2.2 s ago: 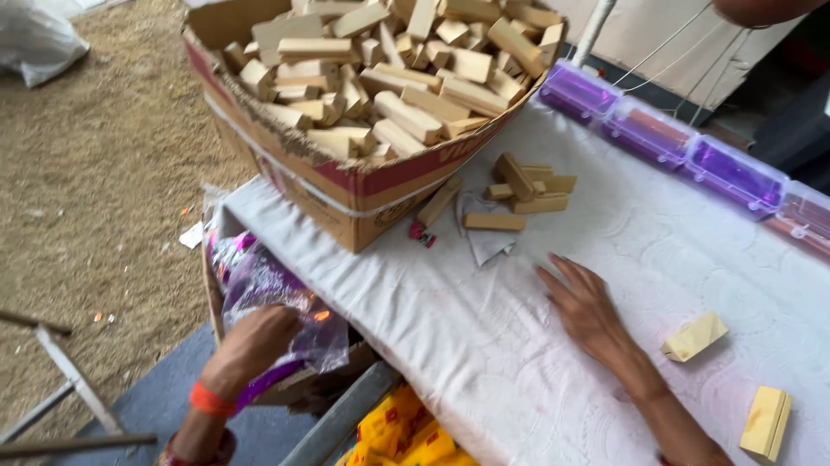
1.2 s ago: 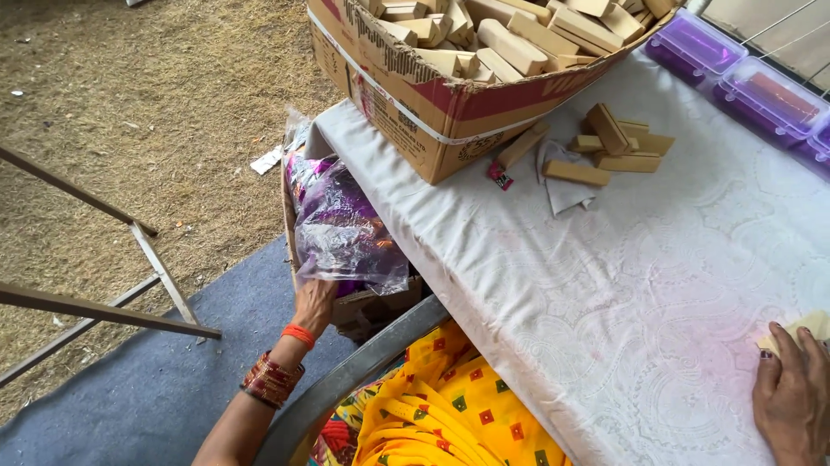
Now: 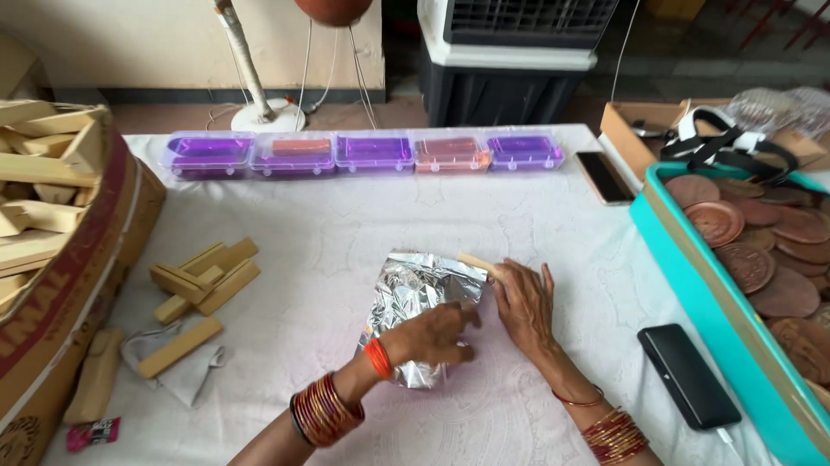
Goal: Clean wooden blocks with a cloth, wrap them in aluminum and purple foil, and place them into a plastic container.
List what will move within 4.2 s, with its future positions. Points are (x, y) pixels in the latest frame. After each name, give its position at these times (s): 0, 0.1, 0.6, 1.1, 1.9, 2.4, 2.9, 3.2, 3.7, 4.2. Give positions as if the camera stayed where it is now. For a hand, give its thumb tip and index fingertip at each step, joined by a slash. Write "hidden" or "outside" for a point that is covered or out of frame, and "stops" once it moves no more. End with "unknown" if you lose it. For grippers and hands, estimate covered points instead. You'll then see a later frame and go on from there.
purple and silver foil sheet: (418, 311) (417, 320) (419, 311) (427, 322) (419, 332) (426, 342) stops
pale wooden block: (480, 264) (483, 260) (496, 242) (496, 242) (496, 242) (490, 225) (413, 294) stops
grooved yellowish wooden block: (535, 270) (535, 270) (535, 270) (535, 270) (535, 270) (535, 270) (535, 270) (529, 265) (549, 250) (431, 266)
left hand: (460, 335)/(472, 324) (462, 301)/(468, 295) (435, 290)/(426, 247) (437, 292)/(453, 257) (436, 310)/(454, 267) (433, 320)/(437, 281) (395, 294)/(394, 266) (400, 311)/(397, 272) (403, 320)/(401, 274) (399, 321)/(388, 256)
right hand: (498, 280)/(501, 269) (498, 280)/(498, 264) (438, 352)/(435, 337) (400, 385)/(384, 335) (424, 379)/(402, 339) (499, 248)/(503, 227) (441, 293)/(441, 272) (498, 276)/(532, 242) (542, 253)/(548, 250) (445, 287)/(446, 250)

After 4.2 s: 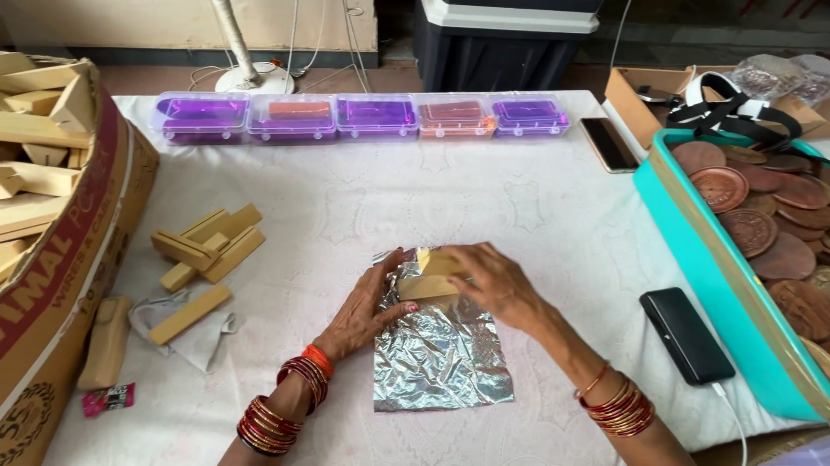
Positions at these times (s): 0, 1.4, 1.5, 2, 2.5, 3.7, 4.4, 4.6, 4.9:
grooved yellowish wooden block: (438, 261) (438, 283) (438, 283) (438, 284) (437, 285) (432, 281) hidden hidden hidden
left hand: (418, 310)/(401, 252) (409, 308)/(415, 274) (411, 307)/(416, 273) (408, 308)/(414, 276) (411, 309)/(411, 272) (400, 259)/(394, 251) (407, 289)/(408, 274) (403, 294)/(409, 283) (400, 301)/(410, 287)
right hand: (455, 278)/(454, 244) (461, 307)/(455, 263) (461, 306)/(457, 262) (460, 309)/(457, 263) (456, 309)/(457, 264) (452, 264)/(456, 255) (451, 300)/(444, 277) (459, 301)/(447, 290) (463, 298)/(448, 293)

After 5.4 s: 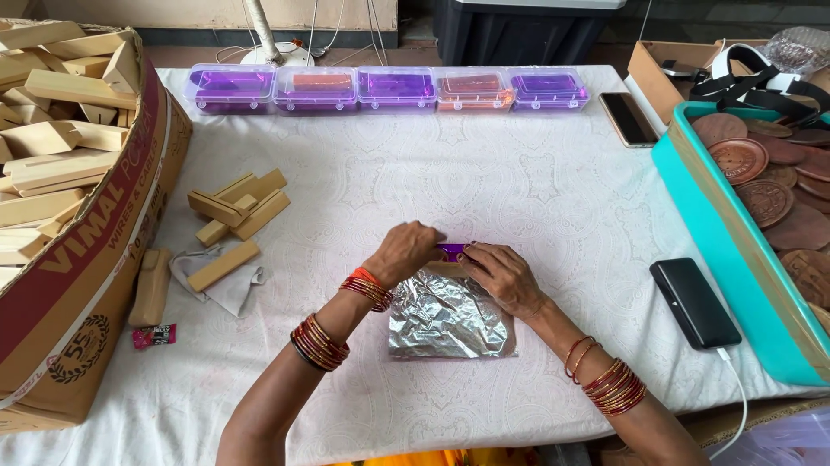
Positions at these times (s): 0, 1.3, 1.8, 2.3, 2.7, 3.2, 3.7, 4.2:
left hand: (442, 249)/(443, 237) (416, 261)/(428, 224) (379, 240)/(386, 229) (442, 262)/(439, 254) (444, 260)/(439, 244) (443, 272)/(439, 245) (385, 279)/(404, 245) (448, 280)/(445, 257)
right hand: (474, 269)/(462, 264) (467, 263)/(452, 243) (467, 263)/(453, 241) (468, 259)/(457, 244) (464, 267)/(460, 250) (460, 276)/(456, 262) stops

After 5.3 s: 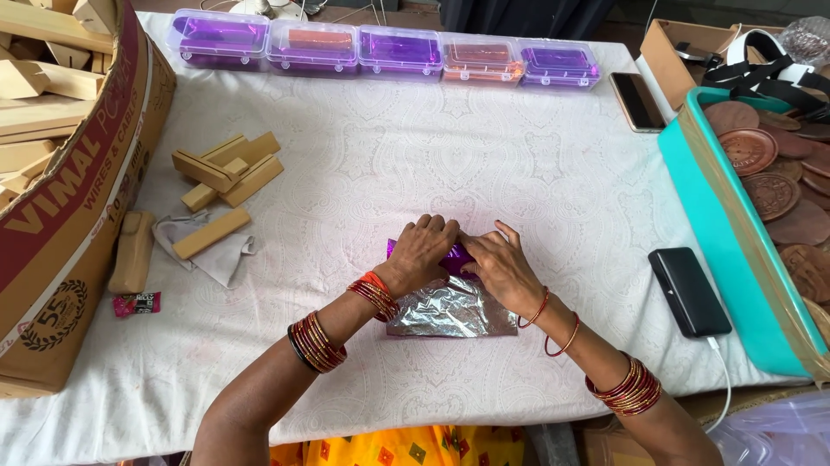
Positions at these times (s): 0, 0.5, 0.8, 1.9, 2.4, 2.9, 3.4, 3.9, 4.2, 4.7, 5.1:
left hand: (442, 277)/(447, 234) (443, 264)/(435, 246) (444, 274)/(438, 262) (446, 290)/(441, 272) (438, 302)/(433, 286) (439, 304)/(433, 287) (444, 304)/(432, 285) (437, 317)/(435, 288) (426, 292)/(437, 285) (431, 309)/(433, 294) (434, 313)/(438, 294)
right hand: (468, 270)/(458, 239) (468, 276)/(458, 252) (462, 287)/(458, 265) (469, 304)/(460, 298) (488, 314)/(489, 290) (463, 326)/(459, 320) (462, 316)/(462, 304) (461, 306)/(458, 280) (459, 307)/(458, 289) (458, 310)/(462, 292) (638, 268)/(665, 224)

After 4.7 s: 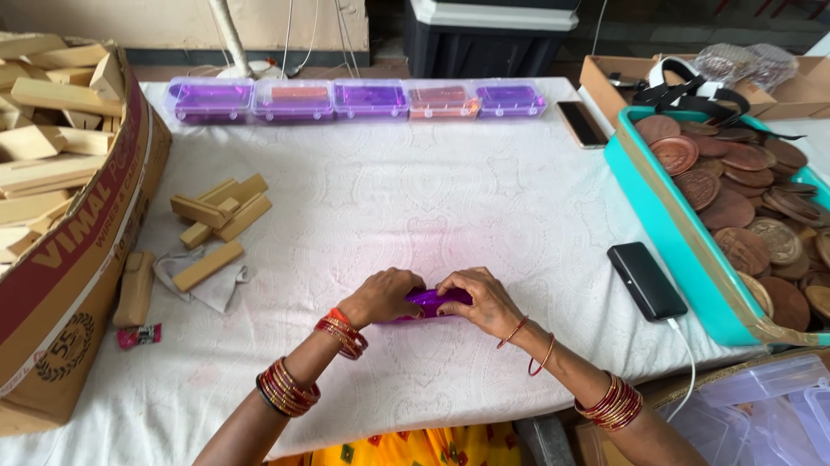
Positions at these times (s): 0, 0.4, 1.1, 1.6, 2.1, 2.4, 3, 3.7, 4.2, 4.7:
purple and silver foil sheet: (429, 302) (441, 304) (390, 289) (385, 293) (385, 285) (356, 251) (422, 252) (441, 249) (441, 252) (440, 259)
clear hinged plastic container: hidden hidden hidden outside (775, 315) (502, 264) (435, 242) stops
left hand: (417, 316)/(418, 303) (419, 319)/(422, 301) (379, 305)/(381, 289) (372, 306)/(374, 293) (372, 298)/(376, 286) (346, 272)/(350, 259) (403, 274)/(402, 245) (417, 251)/(426, 242) (421, 253)/(432, 241) (418, 264)/(425, 256)
right hand: (440, 312)/(442, 295) (592, 257)/(610, 217) outside outside (768, 386)/(780, 358) (516, 339)/(501, 296) (598, 230)/(579, 194) (456, 275)/(448, 238) (466, 262)/(451, 250) (462, 272)/(452, 264)

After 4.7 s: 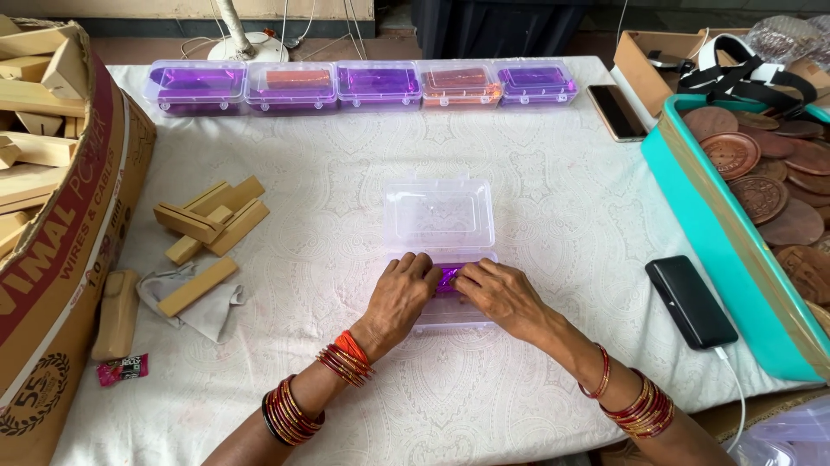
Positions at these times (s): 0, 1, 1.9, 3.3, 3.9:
left hand: (421, 284)/(429, 274) (411, 265)/(406, 236) (414, 301)/(394, 266) (380, 265)/(361, 242) (376, 258)/(373, 224)
right hand: (471, 291)/(460, 283) (708, 259)/outside (474, 322)/(493, 264) outside (479, 201)/(478, 171)

